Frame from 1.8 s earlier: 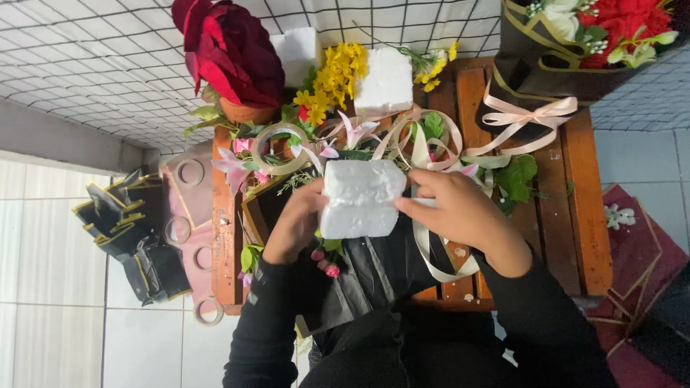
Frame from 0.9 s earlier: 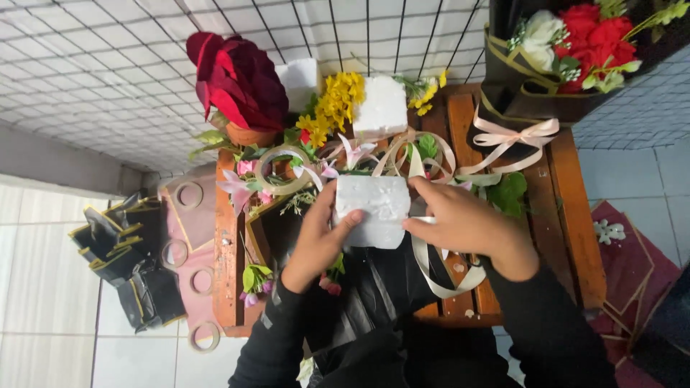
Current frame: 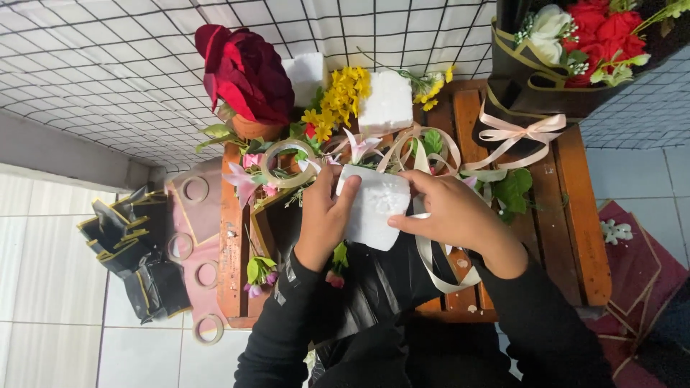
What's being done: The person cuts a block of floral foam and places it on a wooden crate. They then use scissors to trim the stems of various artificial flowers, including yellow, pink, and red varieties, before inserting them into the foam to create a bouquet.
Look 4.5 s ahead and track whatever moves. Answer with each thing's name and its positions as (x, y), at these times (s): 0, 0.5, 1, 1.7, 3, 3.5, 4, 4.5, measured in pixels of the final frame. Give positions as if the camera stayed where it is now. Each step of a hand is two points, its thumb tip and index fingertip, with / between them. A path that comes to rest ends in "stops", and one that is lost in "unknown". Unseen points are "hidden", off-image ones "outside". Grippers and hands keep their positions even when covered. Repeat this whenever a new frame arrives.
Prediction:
white foam block: (373, 206) (374, 209) (373, 208) (362, 207) (359, 215) (352, 204) (346, 204) (334, 196)
clear tape roll: (419, 216) (421, 213) (421, 214) (432, 225) (416, 222) (408, 207) (380, 211) (374, 199)
left hand: (353, 175)/(348, 177) (342, 169)/(350, 171) (351, 177)/(351, 181) (335, 166)/(341, 179) (371, 213)/(335, 166) (344, 200)/(347, 185) (337, 192)/(349, 190) (322, 191)/(344, 187)
right hand: (395, 220)/(399, 177) (392, 221)/(398, 186) (393, 220)/(398, 179) (426, 226)/(424, 226) (413, 220)/(409, 226) (394, 213)/(393, 205) (453, 217)/(451, 200) (470, 243)/(469, 222)

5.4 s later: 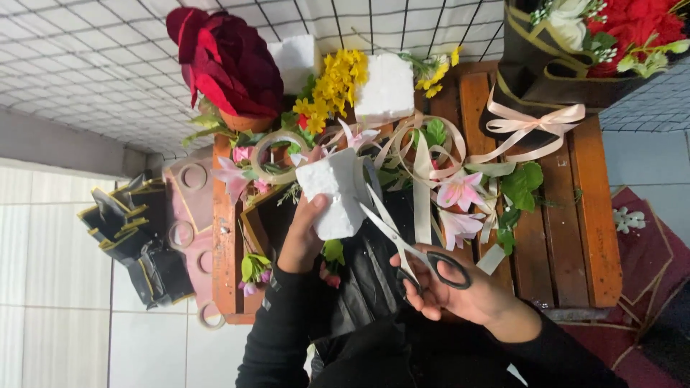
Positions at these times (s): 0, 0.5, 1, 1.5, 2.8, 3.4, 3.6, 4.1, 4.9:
white foam block: (332, 195) (343, 195) (333, 190) (332, 188) (350, 195) (355, 207) (366, 203) (337, 203) (375, 218)
clear tape roll: (372, 189) (388, 195) (374, 191) (375, 187) hidden (402, 218) stops
black-handled scissors: (403, 247) (397, 241) (400, 239) (395, 247) (402, 226) (456, 190) (456, 192) (456, 199) (456, 199)
left hand: (323, 199)/(319, 150) (340, 202)/(325, 149) (332, 200)/(316, 144) (328, 194)/(313, 141) (330, 197)/(354, 192) (319, 196)/(349, 182) (324, 195)/(354, 187) (309, 188)/(338, 174) (347, 220)/(356, 190)
right hand: (441, 266)/(392, 264) (419, 265)/(382, 255) (423, 266)/(389, 259) (421, 270)/(384, 266) (398, 254)/(392, 240) (454, 202)/(462, 197) (390, 215)/(401, 180) (354, 242)/(347, 200) (387, 223)/(397, 180)

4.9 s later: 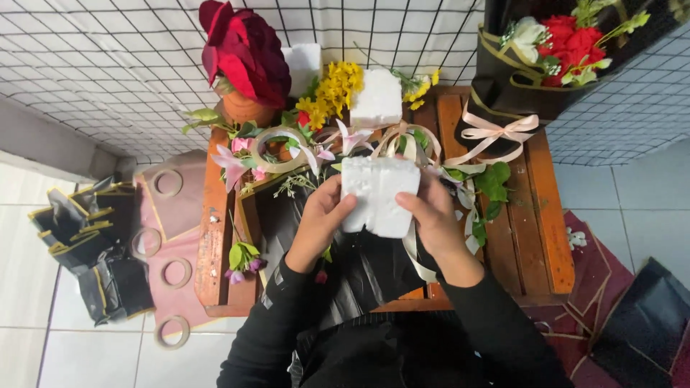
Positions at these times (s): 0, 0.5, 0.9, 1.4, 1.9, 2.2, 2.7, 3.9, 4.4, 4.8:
white foam block: (378, 195) (376, 196) (373, 194) (385, 187) (384, 187) (378, 187) (364, 199) (352, 212) stops
left hand: (355, 194)/(360, 174) (347, 181)/(356, 182) (347, 175)/(355, 182) (374, 199)/(362, 177) (387, 208)/(362, 183) (383, 205)/(351, 177) (361, 219)/(348, 181) (357, 230)/(342, 201) (355, 233)/(340, 193) (346, 228)/(338, 198)
right hand: (391, 196)/(398, 163) (385, 185)/(397, 160) (383, 177)/(388, 173) (400, 166)/(400, 170) (405, 170)/(404, 165) (407, 169)/(389, 163) (400, 182)/(386, 155) (375, 186)/(357, 190) (380, 182)/(359, 188) (384, 183)/(365, 188)

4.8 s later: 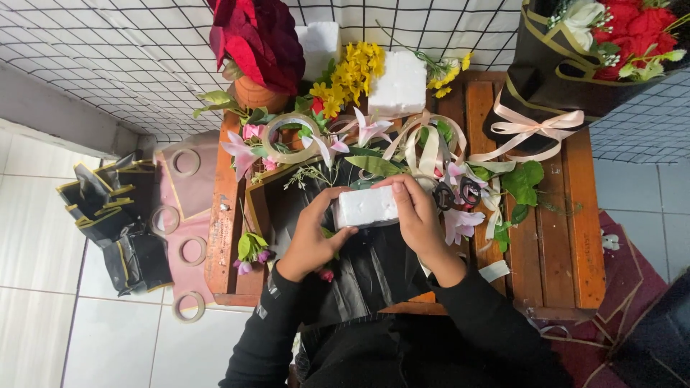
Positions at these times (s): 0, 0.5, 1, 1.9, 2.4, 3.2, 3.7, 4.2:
left hand: (356, 227)/(350, 194) (365, 226)/(355, 196) (384, 228)/(362, 190) (314, 192)/(345, 190) (329, 192)/(351, 188) (349, 219)/(349, 196) (326, 216)/(334, 191) (360, 220)/(326, 164)
right hand: (400, 182)/(379, 186) (401, 182)/(379, 189) (399, 185)/(379, 186) (389, 216)/(375, 177) (395, 198)/(386, 169) (385, 210)/(370, 197) (377, 228)/(399, 156) (378, 212)/(371, 175)

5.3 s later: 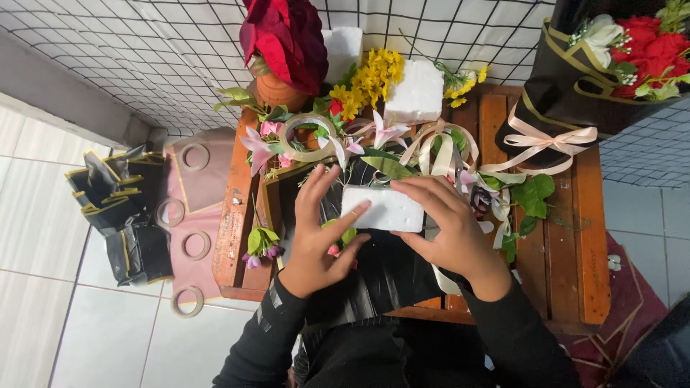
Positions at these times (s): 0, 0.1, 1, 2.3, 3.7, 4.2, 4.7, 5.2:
white foam block: (383, 209) (381, 213) (354, 184) (430, 201) (428, 206) stops
clear tape roll: hidden hidden (458, 190) (540, 184) stops
bunch of yellow artificial flowers: (369, 83) (369, 83) (369, 83) (369, 83) (363, 89) (412, 47) (468, 94) (428, 88)
left hand: (369, 233)/(370, 203) (370, 235)/(377, 214) (341, 208)/(314, 178) (411, 218)/(422, 191) (360, 218)/(359, 190) (361, 197)/(360, 173) (413, 139)/(420, 108) (406, 152)/(423, 132)
right hand: (400, 225)/(391, 185) (401, 229)/(388, 189) (457, 218)/(455, 217) (469, 213)/(471, 188) (382, 74)/(382, 69) (438, 14)/(437, 21) (492, 47)/(499, 53) (526, 120)/(508, 114)

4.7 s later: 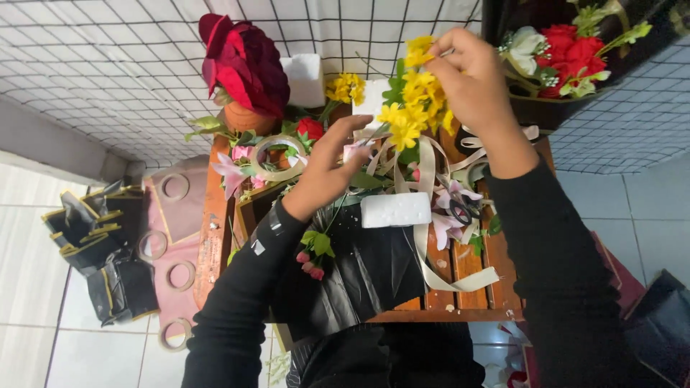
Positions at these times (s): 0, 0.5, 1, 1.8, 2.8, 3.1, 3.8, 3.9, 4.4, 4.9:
black-handled scissors: (457, 204) (457, 204) (456, 202) (449, 210) (396, 212) (396, 211) (391, 212) (391, 212) (384, 215) (390, 210)
bunch of yellow artificial flowers: (414, 102) (378, 99) (369, 102) (351, 92) (357, 98) (358, 97) (356, 98) (356, 97) (356, 98) (381, 110)
left hand: (369, 147)/(373, 119) (365, 160)/(379, 140) (361, 173)/(371, 142) (358, 169)/(356, 149) (361, 177)/(366, 143) (361, 179)/(367, 143) (362, 177)/(367, 141) (361, 177)/(366, 142) (366, 181)/(368, 145) (375, 190)/(385, 162)
right hand: (428, 61)/(434, 65) (465, 121)/(451, 117) (462, 213)/(466, 203) (470, 244)/(443, 214) (422, 238)/(397, 230) (425, 238)/(397, 228) (414, 239)/(390, 228) (409, 239)/(388, 225) (394, 239)/(384, 223) (399, 243)/(389, 222)

